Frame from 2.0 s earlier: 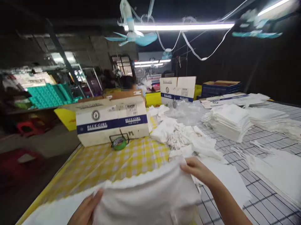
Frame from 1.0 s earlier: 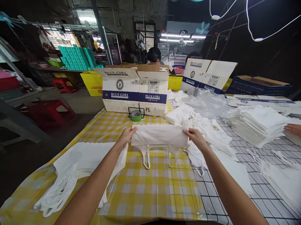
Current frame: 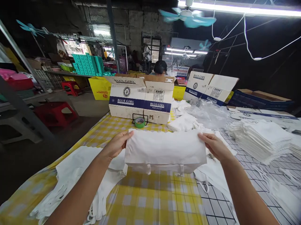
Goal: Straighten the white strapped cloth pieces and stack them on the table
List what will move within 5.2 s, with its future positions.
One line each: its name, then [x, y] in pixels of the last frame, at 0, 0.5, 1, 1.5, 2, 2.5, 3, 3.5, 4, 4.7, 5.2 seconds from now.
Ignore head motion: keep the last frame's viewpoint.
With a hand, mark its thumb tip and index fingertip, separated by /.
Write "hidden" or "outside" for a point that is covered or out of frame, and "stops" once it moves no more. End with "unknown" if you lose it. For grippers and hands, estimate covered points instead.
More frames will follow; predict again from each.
white strapped camisole top: [166, 151] [159, 157] [161, 159] [157, 157] [153, 150] [160, 136] [160, 134] [160, 142] [157, 197] [153, 215] outside
left hand: [135, 133]/[137, 136] [146, 147]/[144, 152] [153, 151]/[151, 158] [148, 146]/[146, 151] [137, 139]/[136, 144] [133, 128]/[135, 128] [131, 124]/[134, 124] [129, 143]/[134, 141] [127, 216]/[134, 216] [100, 212]/[106, 208] unknown
right hand: [199, 135]/[196, 140] [178, 149]/[177, 150] [152, 148]/[151, 150] [172, 148]/[173, 142] [174, 145]/[174, 143] [190, 127]/[185, 128] [194, 126]/[190, 128] [191, 144]/[192, 149] [194, 204]/[196, 212] [202, 213]/[200, 223] [130, 220]/outside

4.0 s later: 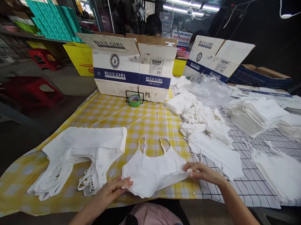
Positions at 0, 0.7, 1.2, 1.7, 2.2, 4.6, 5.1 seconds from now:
white strapped camisole top: [154, 172] [157, 186] [72, 221] [99, 146] [105, 145] hidden hidden
left hand: [126, 190]/[133, 187] [94, 194]/[103, 188] unknown
right hand: [190, 175]/[190, 180] [202, 188]/[198, 195] [126, 213]/[126, 219] [117, 134]/[119, 138] [122, 132]/[123, 136] [167, 125]/[164, 127] unknown

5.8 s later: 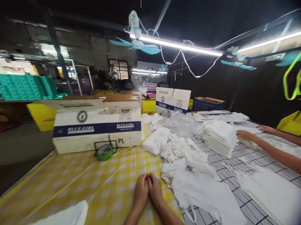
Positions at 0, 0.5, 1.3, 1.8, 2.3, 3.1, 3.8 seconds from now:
white strapped camisole top: [66, 216] [66, 216] outside outside [40, 204] [32, 186] outside
left hand: [147, 178]/[151, 174] outside/[14, 217] outside outside outside unknown
right hand: [150, 176]/[146, 178] [116, 204]/[116, 203] [78, 221]/[79, 215] [75, 221]/outside [38, 205]/[47, 203] [18, 195]/[47, 193] outside

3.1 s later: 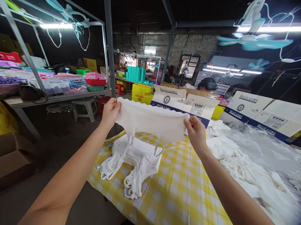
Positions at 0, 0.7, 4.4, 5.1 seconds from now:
white strapped camisole top: [151, 122] [137, 150] [130, 148] [174, 133]
stack of white camisole tops: [136, 160] [136, 160] [132, 155] [180, 139]
left hand: [121, 103]/[121, 104] [124, 128]/[122, 130] [135, 136]/[129, 140] [159, 120]/[157, 115]
right hand: [185, 120]/[188, 126] [160, 145]/[161, 150] unknown

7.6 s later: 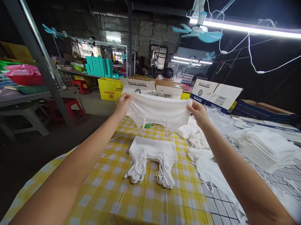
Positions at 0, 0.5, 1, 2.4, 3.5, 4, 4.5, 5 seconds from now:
white strapped camisole top: [159, 112] [109, 131] [88, 169] [94, 166] stops
white strapped camisole top: [153, 150] [153, 150] [153, 150] [152, 147] [155, 116] [146, 106] [115, 118] [65, 154]
left hand: [133, 96]/[129, 100] [80, 116]/[77, 119] [67, 160]/[65, 162] [136, 139]/[137, 138] [134, 107]/[134, 107] [120, 94]/[123, 95] [79, 103]/[83, 101] [10, 138]/[20, 129]
right hand: [187, 105]/[189, 108] [159, 125]/[161, 129] [133, 149]/[132, 149] [173, 143]/[172, 145] [180, 111]/[180, 114] [174, 98]/[174, 101] [150, 110]/[153, 113] [123, 137]/[127, 141]

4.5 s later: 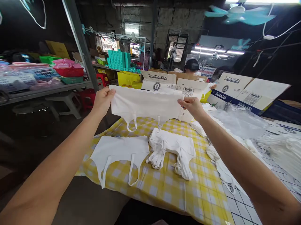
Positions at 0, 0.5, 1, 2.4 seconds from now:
white strapped camisole top: [147, 105] [112, 130] [121, 149] [118, 142]
left hand: [115, 89]/[117, 89] [72, 113]/[76, 108] [103, 138]/[100, 144] [158, 134]/[156, 132]
right hand: [178, 100]/[179, 103] [154, 123]/[156, 127] [147, 141]/[147, 143] [193, 143]/[195, 144]

